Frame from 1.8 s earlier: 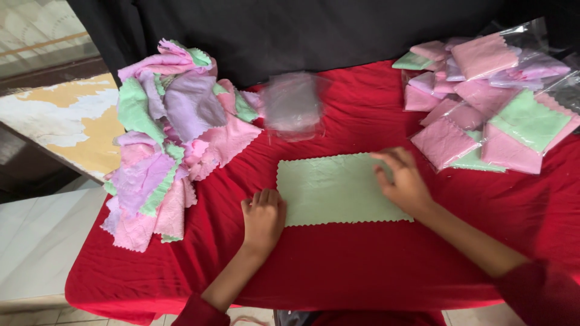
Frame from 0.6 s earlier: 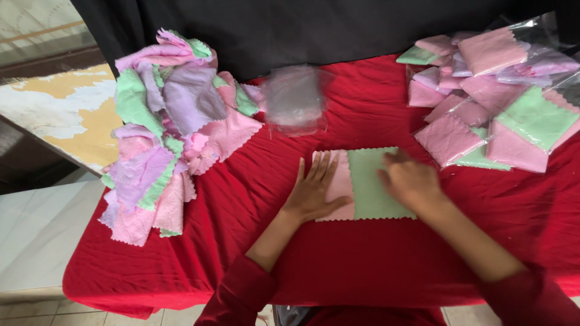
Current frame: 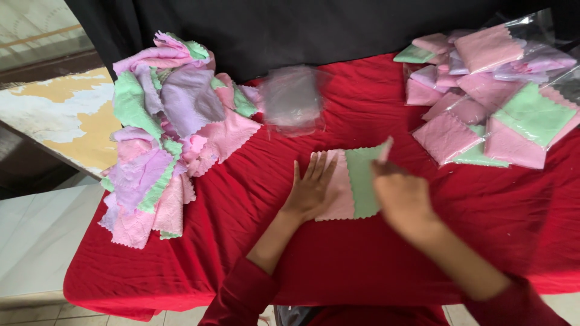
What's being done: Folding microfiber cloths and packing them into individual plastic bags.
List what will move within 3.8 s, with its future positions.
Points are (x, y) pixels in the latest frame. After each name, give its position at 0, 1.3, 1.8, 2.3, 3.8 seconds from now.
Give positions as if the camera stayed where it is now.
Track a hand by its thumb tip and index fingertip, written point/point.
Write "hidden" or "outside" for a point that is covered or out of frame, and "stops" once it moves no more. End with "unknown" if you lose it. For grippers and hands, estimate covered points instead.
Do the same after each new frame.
pink and green microfiber cloth: (349, 184) (334, 188) (334, 185) (335, 184) (323, 181)
left hand: (339, 189)/(334, 159) (319, 178)/(321, 152) (326, 191)/(331, 183) (322, 214)/(328, 211) (320, 166)/(309, 170)
right hand: (384, 184)/(384, 192) (326, 181)/(330, 154) (343, 230)/(334, 203) (354, 228)/(341, 190) (325, 188)/(321, 167)

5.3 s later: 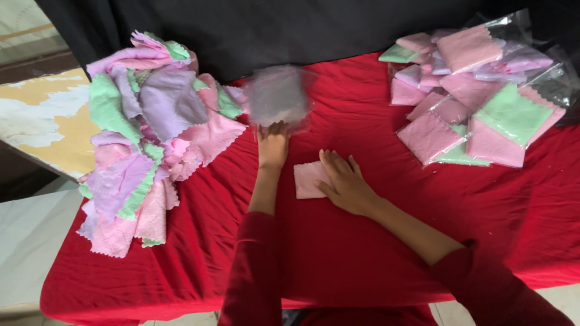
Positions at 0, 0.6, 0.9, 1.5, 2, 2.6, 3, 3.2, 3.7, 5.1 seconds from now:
pink and green microfiber cloth: (314, 179) (320, 182) (320, 182) (320, 182) (317, 181) (345, 115) (324, 132) (316, 140) (322, 151) (336, 177)
clear plastic bag: (279, 100) (310, 148) (307, 150) (283, 166) (304, 177) (318, 189) (319, 189) (320, 191) (313, 199) (316, 210)
left hand: (289, 136)/(288, 123) (304, 166)/(309, 161) (310, 177)/(301, 149) (277, 154)/(281, 150) (287, 162)/(291, 158) (308, 178)/(314, 177) (310, 179)/(316, 177) (310, 178)/(316, 176) (304, 163)/(313, 160) (312, 178)/(318, 170)
right hand: (318, 184)/(321, 151) (325, 130)/(333, 134) (325, 140)/(324, 132) (311, 155)/(304, 149) (325, 183)/(327, 165) (350, 119)/(364, 90) (328, 137)/(339, 103) (320, 146)/(329, 111) (328, 156)/(334, 122) (314, 175)/(309, 142)

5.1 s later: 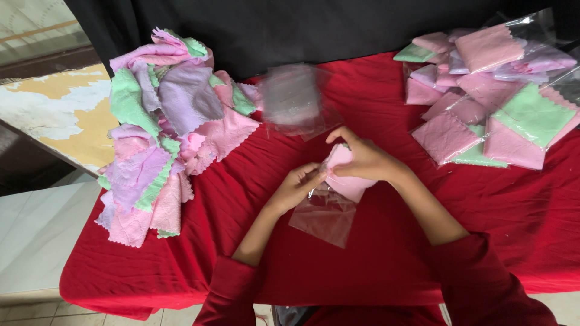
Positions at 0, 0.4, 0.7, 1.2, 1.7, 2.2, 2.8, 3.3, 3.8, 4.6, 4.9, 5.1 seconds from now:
pink and green microfiber cloth: (349, 174) (352, 173) (350, 175) (345, 175) (343, 176) (333, 162) (334, 162) (332, 160) (334, 171) (335, 190) (324, 183) (321, 180)
clear plastic bag: (327, 206) (331, 208) (327, 206) (326, 207) (326, 207) (321, 188) (319, 184) (324, 174) (329, 168) (335, 173) (323, 170) (319, 169)
left hand: (325, 174)/(330, 167) (331, 181)/(334, 166) (325, 178)/(330, 166) (330, 182)/(336, 170) (329, 180)/(336, 165) (330, 173)/(330, 147) (329, 170)/(331, 162) (331, 159)/(333, 151) (338, 160)/(341, 142) (337, 153)/(341, 137) (312, 146)/(318, 137) (300, 148)/(275, 131)
right hand: (328, 171)/(323, 138) (333, 169)/(331, 139) (323, 172)/(322, 137) (325, 170)/(317, 132) (329, 173)/(318, 138) (338, 155)/(333, 135) (336, 154)/(334, 137) (337, 151)/(338, 136) (343, 154)/(344, 156) (342, 147)/(333, 153) (350, 154)/(342, 125) (343, 146)/(339, 128)

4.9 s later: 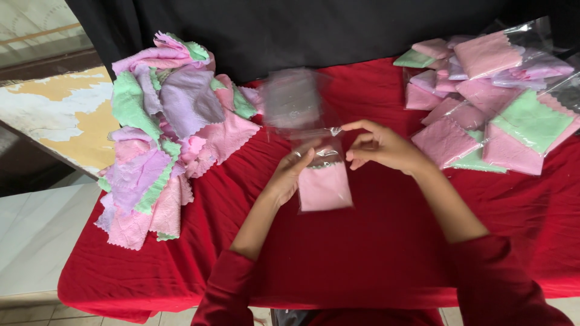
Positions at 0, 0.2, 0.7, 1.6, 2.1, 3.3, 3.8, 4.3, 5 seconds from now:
pink and green microfiber cloth: (324, 187) (321, 183) (319, 181) (324, 176) (402, 99) (399, 115) stops
clear plastic bag: (323, 173) (319, 172) (318, 173) (326, 169) (411, 101) (402, 106) stops
lavender and green microfiber cloth: (132, 104) (132, 104) (132, 104) (132, 104) (132, 104) (132, 104) (134, 101) (285, 184) (310, 125)
left hand: (313, 149)/(318, 141) (300, 151)/(276, 134) (321, 185)/(307, 162) (293, 177)/(296, 164) (298, 172)/(302, 163) (159, 165)/(135, 157) (166, 131)/(158, 128) (279, 142)/(275, 143) (222, 108)/(225, 105)
right hand: (350, 157)/(342, 129) (343, 149)/(339, 132) (321, 184)/(318, 158) (344, 166)/(352, 146) (418, 102)/(432, 87) (380, 146)/(381, 139) (366, 152)/(367, 149) (293, 180)/(286, 137) (385, 91)/(380, 88)

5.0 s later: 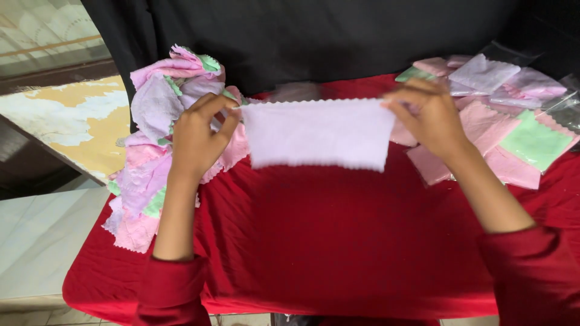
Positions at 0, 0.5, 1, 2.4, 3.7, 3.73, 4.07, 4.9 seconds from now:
lavender and green microfiber cloth: (317, 134) (328, 194) (331, 197) (345, 194) (344, 196) (344, 196) (342, 195) (323, 193)
left hand: (234, 116)/(237, 114) (261, 228)/(263, 231) (325, 200)/(314, 178) (333, 207)/(319, 203) (330, 198)/(309, 174) (331, 198)/(310, 174) (334, 198)/(320, 173) (311, 176)/(301, 168)
right hand: (387, 104)/(382, 102) (377, 223)/(379, 225) (320, 209)/(316, 184) (331, 183)/(320, 186) (391, 219)/(407, 210) (391, 219)/(406, 210) (381, 207)/(384, 198) (303, 221)/(306, 226)

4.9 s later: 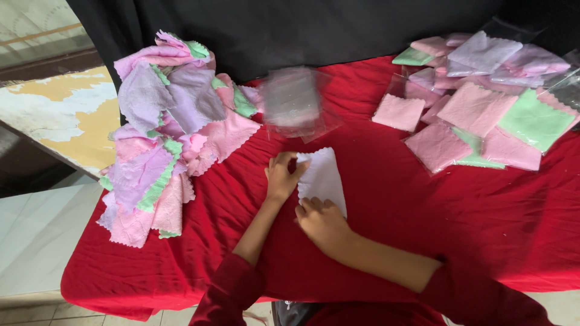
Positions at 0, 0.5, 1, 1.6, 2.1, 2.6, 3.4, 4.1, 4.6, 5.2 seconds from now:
clear plastic bag: hidden hidden hidden hidden hidden (310, 117) (310, 117) (310, 117) (302, 121) (343, 166)
left hand: (308, 166)/(298, 157) (312, 186)/(306, 163) (315, 189)/(304, 164) (314, 216)/(315, 214) (316, 223)/(312, 193) (306, 173)/(302, 177) (333, 186)/(319, 158) (310, 145)/(300, 143) (310, 134)/(305, 136) (314, 177)/(337, 161)
right hand: (301, 211)/(305, 216) (310, 188)/(315, 162) (326, 223)/(327, 179) (347, 234)/(328, 199) (330, 189)/(328, 185) (331, 173)/(336, 169) (320, 191)/(313, 168) (349, 160)/(342, 148) (362, 150)/(354, 140) (352, 157)/(355, 123)

